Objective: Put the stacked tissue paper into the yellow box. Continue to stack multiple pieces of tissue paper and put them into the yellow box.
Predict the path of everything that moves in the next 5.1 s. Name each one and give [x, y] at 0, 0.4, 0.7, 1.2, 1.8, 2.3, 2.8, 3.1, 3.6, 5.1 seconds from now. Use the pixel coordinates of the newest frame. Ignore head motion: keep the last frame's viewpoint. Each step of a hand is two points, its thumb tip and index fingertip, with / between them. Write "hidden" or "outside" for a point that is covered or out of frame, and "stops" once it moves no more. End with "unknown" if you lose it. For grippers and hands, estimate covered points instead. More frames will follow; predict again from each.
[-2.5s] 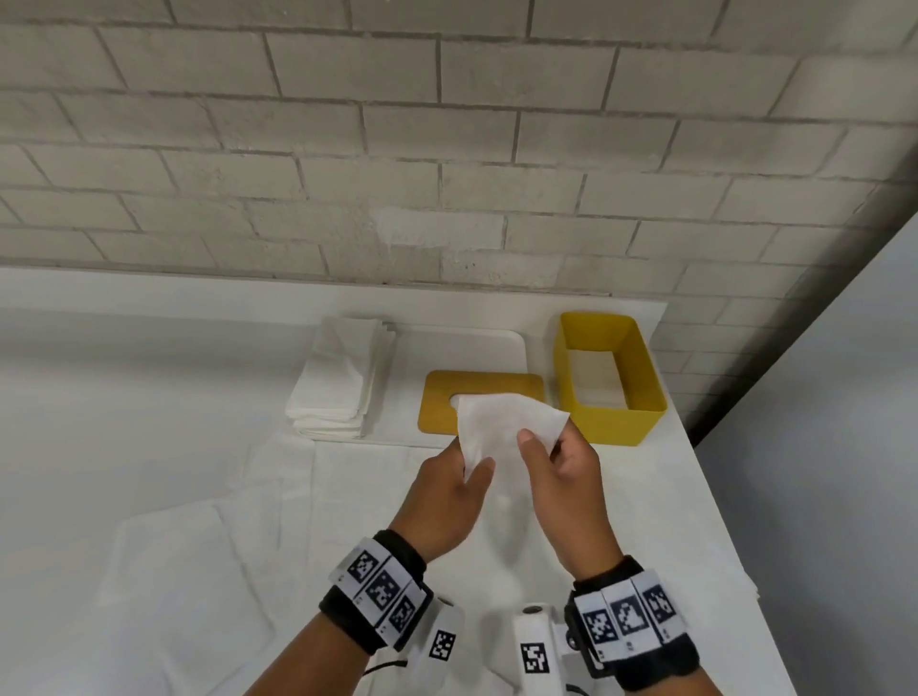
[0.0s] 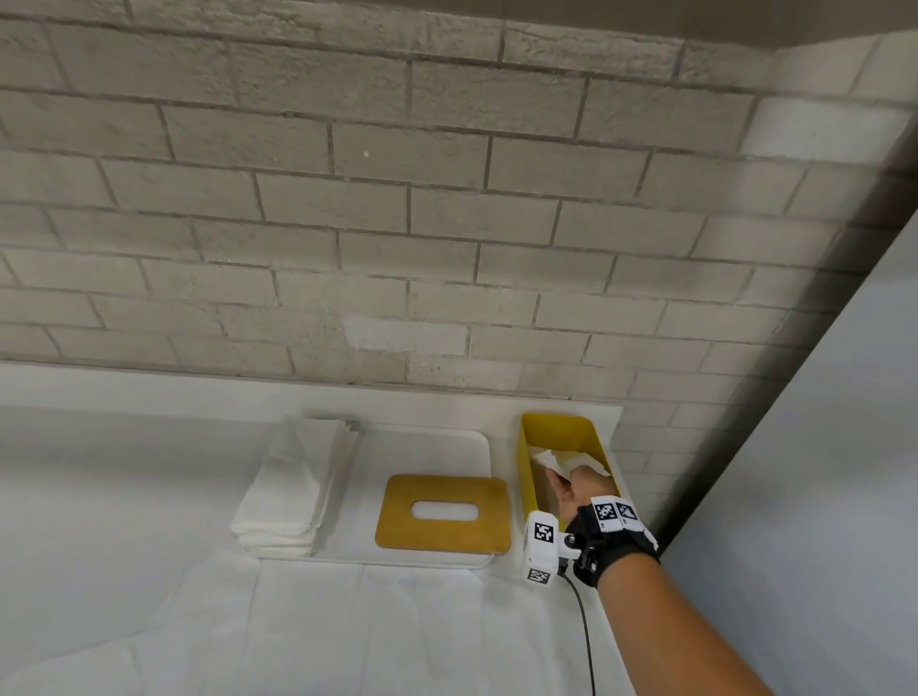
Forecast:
white tissue stack: hidden hidden hidden outside outside outside outside outside outside [240, 659]

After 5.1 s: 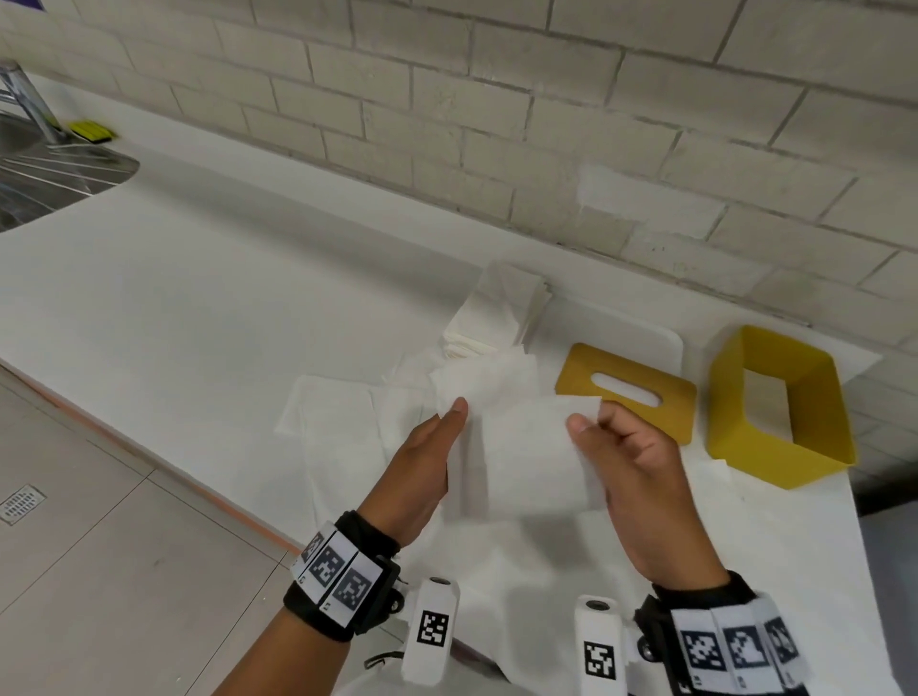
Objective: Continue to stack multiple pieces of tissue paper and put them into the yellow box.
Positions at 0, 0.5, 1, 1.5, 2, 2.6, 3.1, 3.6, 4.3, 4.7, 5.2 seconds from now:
white tissue stack: [485, 416] [514, 473] [517, 498] [503, 496] [509, 491] [542, 478] [513, 461] [519, 461] [347, 507] [411, 484] [534, 495]
white tissue sheet: hidden hidden hidden hidden hidden hidden hidden hidden [570, 563] [573, 518] [661, 512]
left hand: [473, 399]/[486, 400] [482, 449]/[516, 434] [490, 471]/[520, 459] [463, 474]/[504, 464] [474, 472]/[505, 451] [485, 452]/[523, 441] [478, 456]/[508, 449] [496, 458]/[521, 432] [325, 496]/[341, 488] [400, 468]/[400, 459] [516, 455]/[535, 454]
right hand: [573, 418]/[569, 431] [565, 412]/[568, 392] [560, 436]/[567, 418] [540, 435]/[536, 430] [553, 430]/[561, 420] [598, 413]/[619, 395] [557, 415]/[574, 394] [569, 407]/[593, 386] [612, 530]/[623, 518] [604, 495]/[610, 479] [683, 486]/[680, 490]

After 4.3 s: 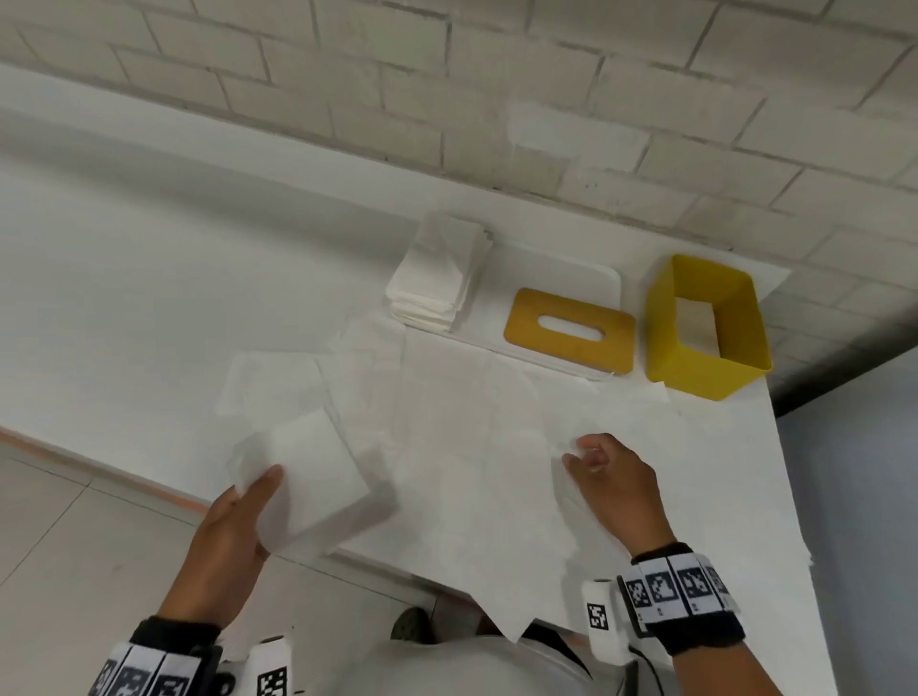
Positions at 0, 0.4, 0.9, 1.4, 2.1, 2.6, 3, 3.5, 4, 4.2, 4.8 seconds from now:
white tissue stack: [304, 476] [367, 443] [492, 436] [616, 446] [632, 349] [629, 399] [643, 417] [655, 427] [672, 408] [653, 420] [655, 418]
white tissue sheet: [531, 495] [530, 453] [608, 434] [663, 444] hidden hidden hidden hidden hidden hidden hidden
left hand: [277, 469]/[294, 458] [349, 427]/[351, 420] [468, 400]/[487, 397] [587, 392]/[601, 384] [606, 356]/[644, 364] [644, 371]/[677, 374] [634, 392]/[661, 382] [651, 411]/[664, 403] [652, 422]/[647, 424] [619, 414]/[614, 403] [610, 414]/[616, 401]
right hand: [566, 458]/[575, 447] [557, 428]/[561, 413] [626, 408]/[623, 413] [698, 399]/[687, 392] [664, 382]/[621, 358] [640, 377]/[652, 377] [676, 368]/[680, 371] [698, 382]/[708, 372] [683, 412]/[683, 404] [713, 400]/[732, 398] [700, 439]/[708, 436]

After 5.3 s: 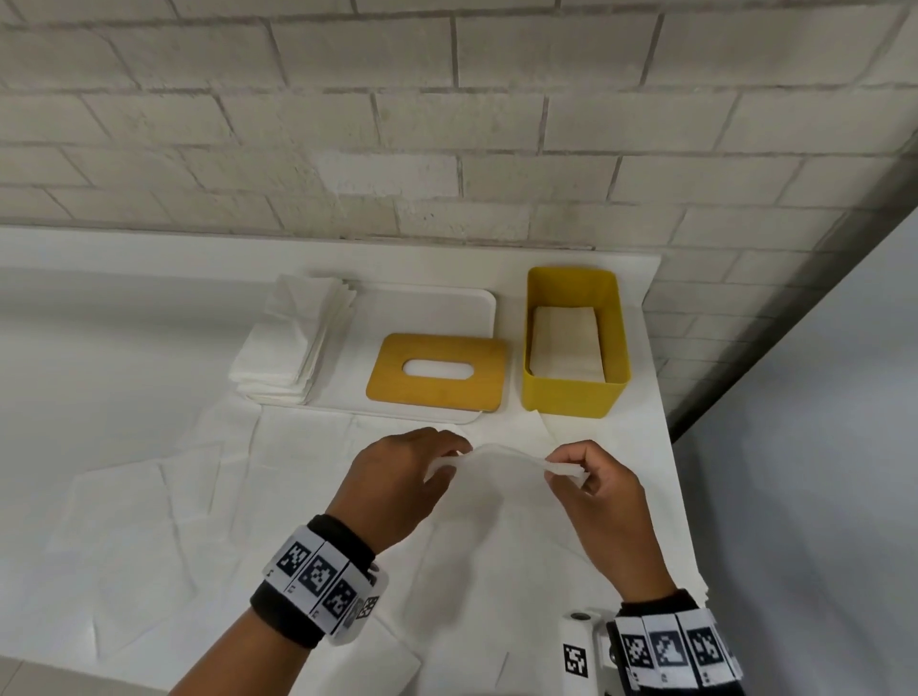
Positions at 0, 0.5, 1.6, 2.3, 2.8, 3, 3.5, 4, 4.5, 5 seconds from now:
white tissue stack: [502, 462] [537, 447] [505, 406] [600, 346] [573, 320] [572, 323] [553, 348] stops
white tissue stack: hidden hidden hidden hidden hidden hidden [492, 552] [492, 552] [493, 563] [500, 592]
left hand: [453, 467]/[466, 448] [508, 438]/[518, 431] [492, 402]/[501, 388] [324, 556]/[339, 539] [209, 630]/[240, 610] [204, 634]/[234, 613] [249, 623]/[268, 600] [326, 622]/[340, 601] [316, 619]/[332, 597] [418, 557]/[450, 577]
right hand: [549, 475]/[548, 471] [553, 451]/[554, 433] [550, 446]/[547, 431] [614, 371]/[601, 362] [577, 309]/[552, 343] [568, 314]/[550, 344] [583, 454]/[577, 444] [521, 567]/[549, 508] [528, 542]/[523, 543] [510, 526]/[495, 507]

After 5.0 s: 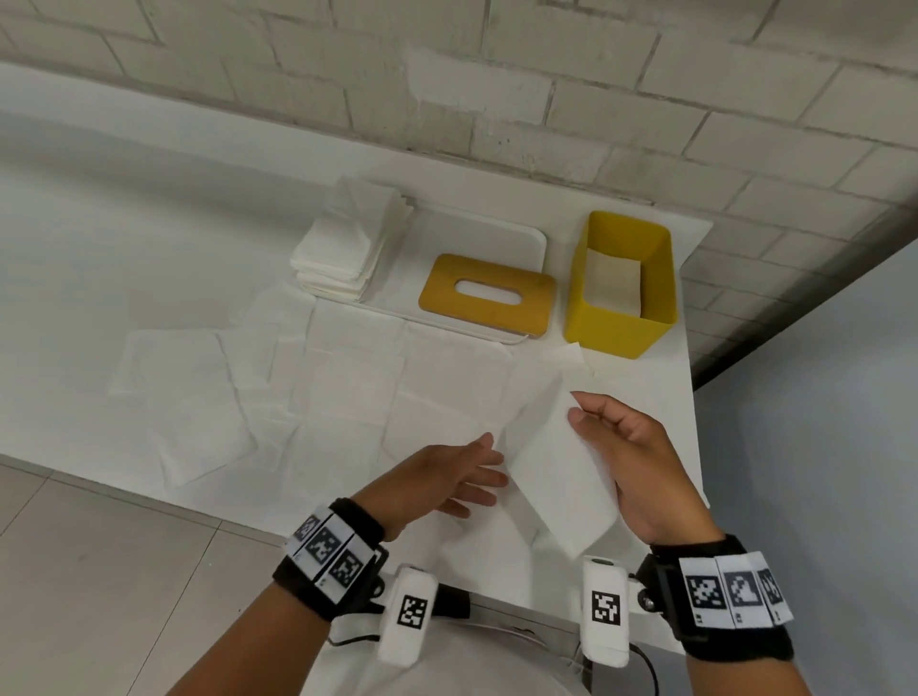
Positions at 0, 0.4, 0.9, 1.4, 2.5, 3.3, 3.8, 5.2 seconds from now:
white tissue stack: [559, 466] [498, 445] [490, 439] [436, 492] [474, 429] [472, 418] [348, 425] [462, 418]
left hand: [487, 432]/[506, 457] [466, 411]/[458, 433] [429, 389]/[470, 399] [420, 436]/[439, 456] [421, 392]/[450, 386] [444, 397]/[469, 386] [328, 417]/[351, 409] [448, 401]/[477, 399]
right hand: [575, 415]/[561, 400] [548, 451]/[544, 423] [508, 431]/[506, 446] [528, 453]/[526, 441] [535, 385]/[525, 415] [515, 389]/[509, 411] [551, 468]/[572, 424] [499, 436]/[507, 436]

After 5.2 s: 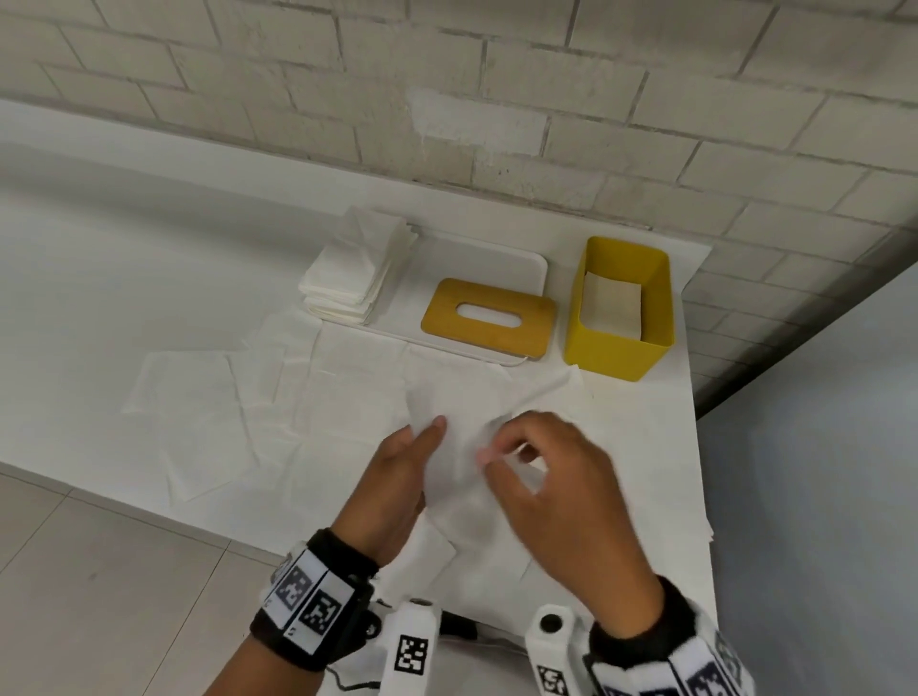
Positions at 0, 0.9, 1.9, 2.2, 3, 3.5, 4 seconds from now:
white tissue stack: [452, 438] [486, 450] [473, 450] [480, 450] [235, 410] [243, 427] [236, 408]
white tissue sheet: hidden hidden hidden hidden [413, 484] [419, 483] [451, 423]
left hand: [440, 421]/[469, 420] [453, 428]/[491, 418] [431, 426]/[467, 397] [471, 427]/[477, 398] [206, 387]/[227, 384] [218, 400]/[237, 401] [214, 387]/[234, 384]
right hand: [484, 456]/[493, 456] [523, 427]/[534, 430] [527, 431]/[525, 438] [535, 432]/[534, 438] [498, 497]/[511, 471] [441, 469]/[461, 460] [507, 402]/[515, 413]

